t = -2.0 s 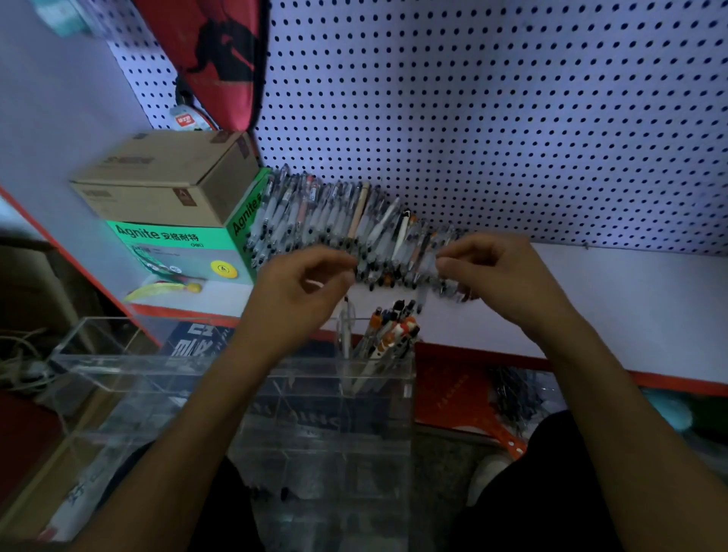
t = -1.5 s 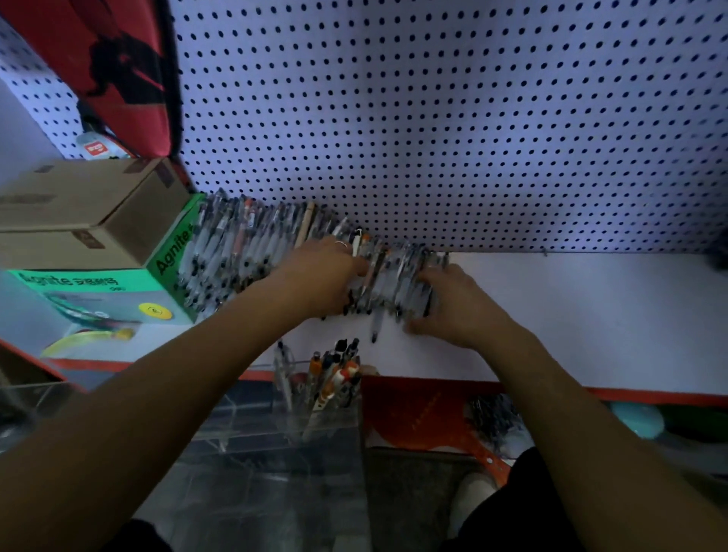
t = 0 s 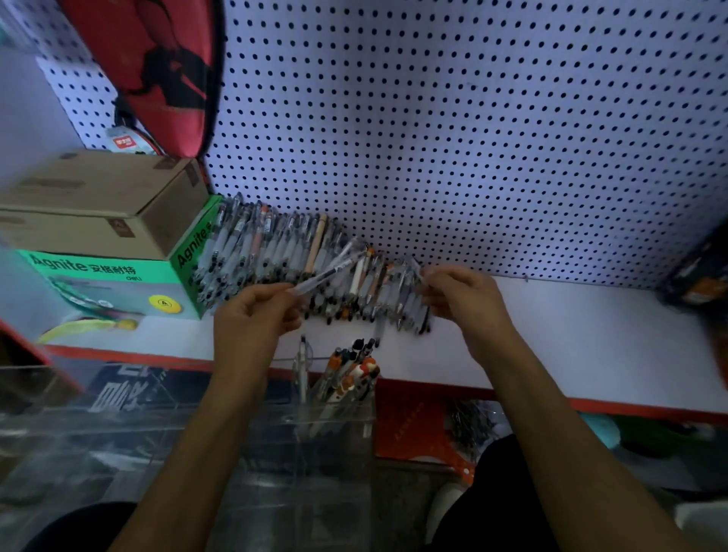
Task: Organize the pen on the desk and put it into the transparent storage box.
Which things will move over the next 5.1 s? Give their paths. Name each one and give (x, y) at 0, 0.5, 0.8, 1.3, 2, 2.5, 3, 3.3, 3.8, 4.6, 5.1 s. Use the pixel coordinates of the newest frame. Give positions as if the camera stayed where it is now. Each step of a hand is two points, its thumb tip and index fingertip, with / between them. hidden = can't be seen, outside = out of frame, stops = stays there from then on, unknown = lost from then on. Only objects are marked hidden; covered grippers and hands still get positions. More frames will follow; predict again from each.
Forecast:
clear gel pen: (325, 274) (264, 303) (275, 332) (305, 368) hidden hidden hidden hidden hidden hidden hidden
clear gel pen: (419, 277) (373, 274) (375, 295) (339, 369) hidden hidden hidden hidden hidden hidden hidden
white pen: hidden (379, 280) (379, 280) (379, 280) (379, 280) (379, 280) (379, 280) (379, 280) (379, 280) (370, 262) (307, 259)
left hand: (289, 292)/(293, 289) (303, 354)/(300, 329) (310, 370)/(311, 360) (310, 365)/(306, 352) (313, 366)/(286, 317) (308, 365)/(327, 342) (318, 388)/(325, 334) (310, 378)/(322, 328) (358, 288)/(367, 279) (353, 274)/(345, 290) (307, 291)/(307, 293)
right hand: (429, 274)/(421, 276) (352, 340)/(350, 320) (345, 343)/(346, 332) (347, 336)/(345, 324) (343, 367)/(354, 302) (331, 373)/(333, 327) (354, 394)/(348, 324) (354, 392)/(351, 324) (403, 293)/(401, 283) (369, 298)/(369, 272) (391, 263)/(381, 268)

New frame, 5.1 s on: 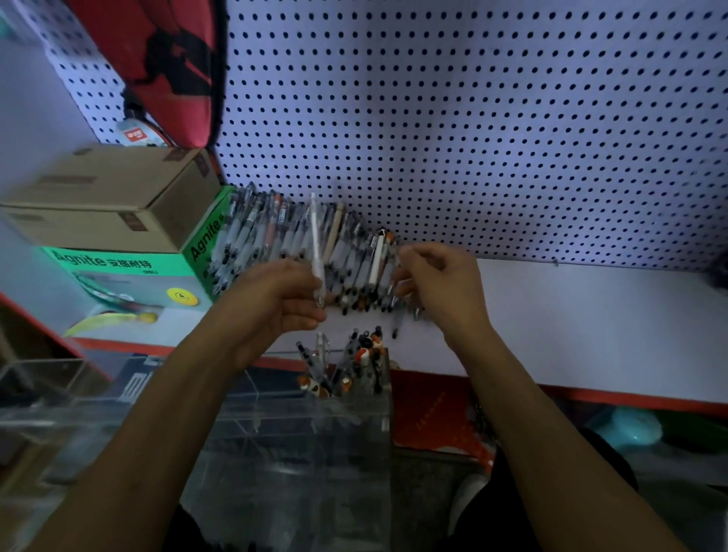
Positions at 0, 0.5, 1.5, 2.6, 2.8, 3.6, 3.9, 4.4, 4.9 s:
white pen: (317, 248) (275, 295) (337, 352) hidden hidden hidden hidden hidden hidden
clear pen with gray cap: (405, 285) (434, 273) (369, 347) hidden hidden hidden hidden hidden hidden
bunch of assorted pens: (347, 368) (347, 368) (347, 368) (341, 366) (340, 363) (341, 353) (338, 367) stops
left hand: (318, 281)/(319, 283) (296, 348)/(301, 339) (341, 384)/(335, 374) (318, 368)/(302, 321) (320, 379)/(313, 325) (327, 369)/(335, 322) (297, 371)/(311, 313) (375, 275)/(384, 263) (398, 305)/(416, 275)
right hand: (407, 250)/(397, 256) (387, 330)/(381, 323) (367, 386)/(374, 375) (354, 354)/(361, 350) (349, 362)/(364, 363) (330, 381)/(338, 325) (361, 377)/(362, 311) (412, 270)/(410, 259) (433, 335)/(438, 283)

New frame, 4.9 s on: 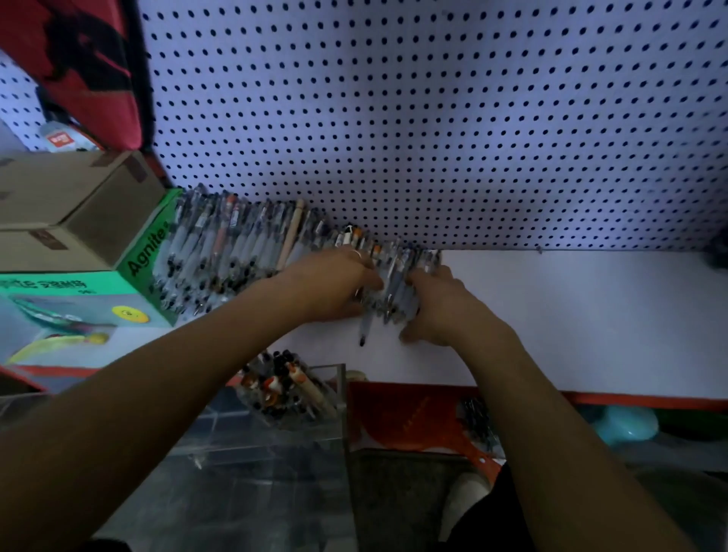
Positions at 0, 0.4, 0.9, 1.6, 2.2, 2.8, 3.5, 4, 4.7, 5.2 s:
clear gel pen: hidden hidden (338, 233) (233, 323) (283, 387) hidden hidden hidden hidden hidden
clear gel pen: hidden hidden (418, 252) (325, 311) (325, 360) (315, 389) hidden hidden hidden hidden
bunch of assorted pens: (284, 388) (284, 388) (284, 388) (284, 388) (284, 388) (302, 392) (302, 399) stops
left hand: (364, 309)/(385, 274) (365, 270)/(369, 263) (314, 226)/(317, 231) (289, 367)/(291, 371) (316, 360)/(284, 355) (299, 371)/(310, 338) (307, 350)/(311, 343) (344, 295)/(341, 293) (387, 297)/(375, 281) (379, 272)/(375, 267)
right hand: (404, 339)/(410, 280) (409, 277)/(413, 269) (421, 261)/(421, 253) (311, 351)/(321, 353) (310, 361)/(316, 342) (315, 358)/(306, 340) (370, 317)/(366, 312) (420, 293)/(420, 296) (420, 282)/(438, 292) (428, 280)/(438, 295)

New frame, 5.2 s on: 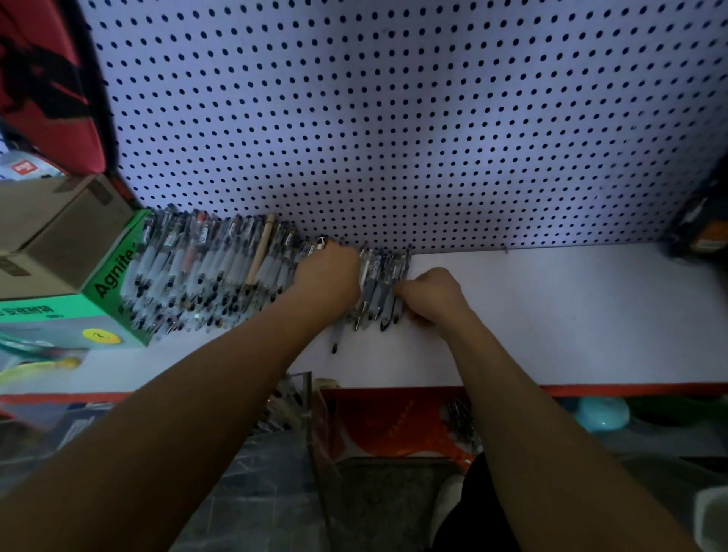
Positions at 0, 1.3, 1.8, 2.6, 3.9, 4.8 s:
clear gel pen: (363, 273) (254, 384) hidden hidden hidden hidden
clear pen with black clip: (397, 294) (278, 339) (280, 354) (266, 395) hidden hidden
bunch of assorted pens: (282, 407) (253, 392) (258, 391) (284, 387) (256, 391) (267, 399)
left hand: (348, 281)/(344, 276) (272, 396)/(268, 365) (259, 390)/(257, 379) (287, 399)/(269, 389) (231, 429)/(224, 353) (198, 408)/(195, 345)
right hand: (397, 286)/(407, 299) (272, 366)/(272, 347) (273, 385)/(278, 374) (269, 371)/(259, 364) (241, 439)/(243, 338) (268, 418)/(263, 335)

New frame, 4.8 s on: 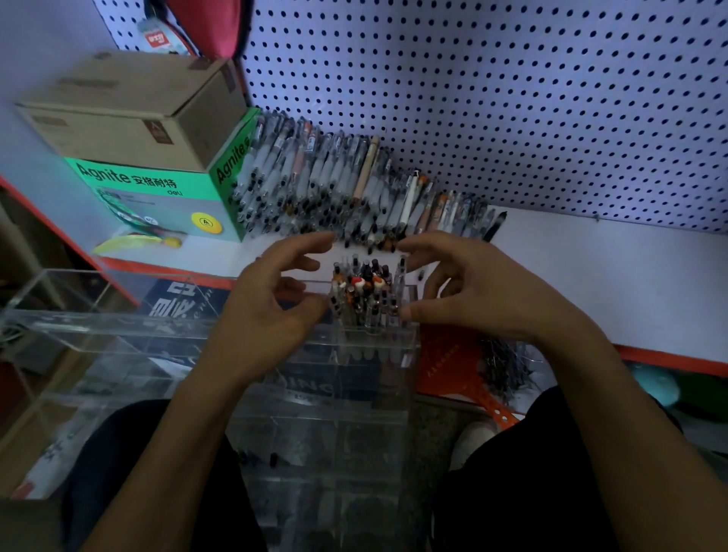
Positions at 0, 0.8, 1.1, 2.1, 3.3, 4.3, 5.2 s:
black pen: (493, 229) (490, 242) (489, 244) (504, 267) (414, 273) (403, 289) hidden
clear gel pen: hidden hidden hidden (500, 212) (393, 270) (392, 282) hidden
left hand: (323, 293)/(334, 234) (454, 223)/(460, 223) (471, 237)/(464, 238) (501, 228)/(481, 234) (395, 289)/(396, 271) (409, 302)/(390, 280) (378, 280)/(358, 226)
right hand: (396, 309)/(390, 240) (500, 235)/(492, 223) (503, 239)/(488, 231) (519, 251)/(546, 242) (411, 252)/(415, 246) (405, 286)/(408, 291) (408, 267)/(396, 250)

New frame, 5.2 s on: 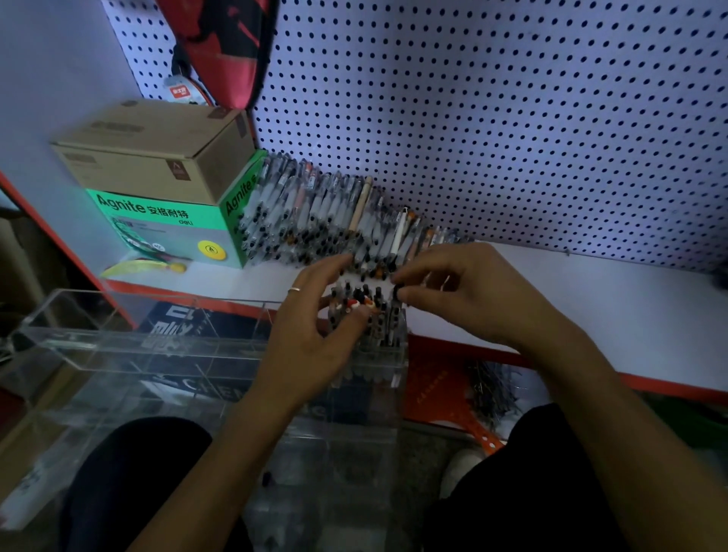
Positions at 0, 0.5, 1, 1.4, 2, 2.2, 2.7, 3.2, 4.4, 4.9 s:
clear pen with blue cap: hidden hidden hidden hidden hidden hidden (464, 245) (461, 231) (272, 285) (291, 315)
clear pen with black cap: hidden hidden hidden hidden hidden hidden hidden (485, 259) (308, 260) (322, 292)
bunch of assorted pens: (367, 312) (367, 316) (381, 309) (386, 313) (368, 328) stops
left hand: (371, 301)/(354, 254) (356, 310)/(351, 271) (344, 258)/(375, 269) (359, 270)/(374, 280) (423, 244)/(425, 248) (439, 255)/(438, 260) (453, 259)/(445, 256) (456, 241)/(448, 238) (286, 297)/(277, 297) (294, 314)/(292, 303)
right hand: (398, 290)/(387, 275) (390, 295)/(385, 293) (362, 333)/(368, 283) (374, 339)/(371, 264) (463, 258)/(454, 253) (454, 268)/(448, 259) (493, 281)/(502, 278) (489, 270)/(495, 266) (290, 247)/(313, 270) (299, 288)/(308, 297)

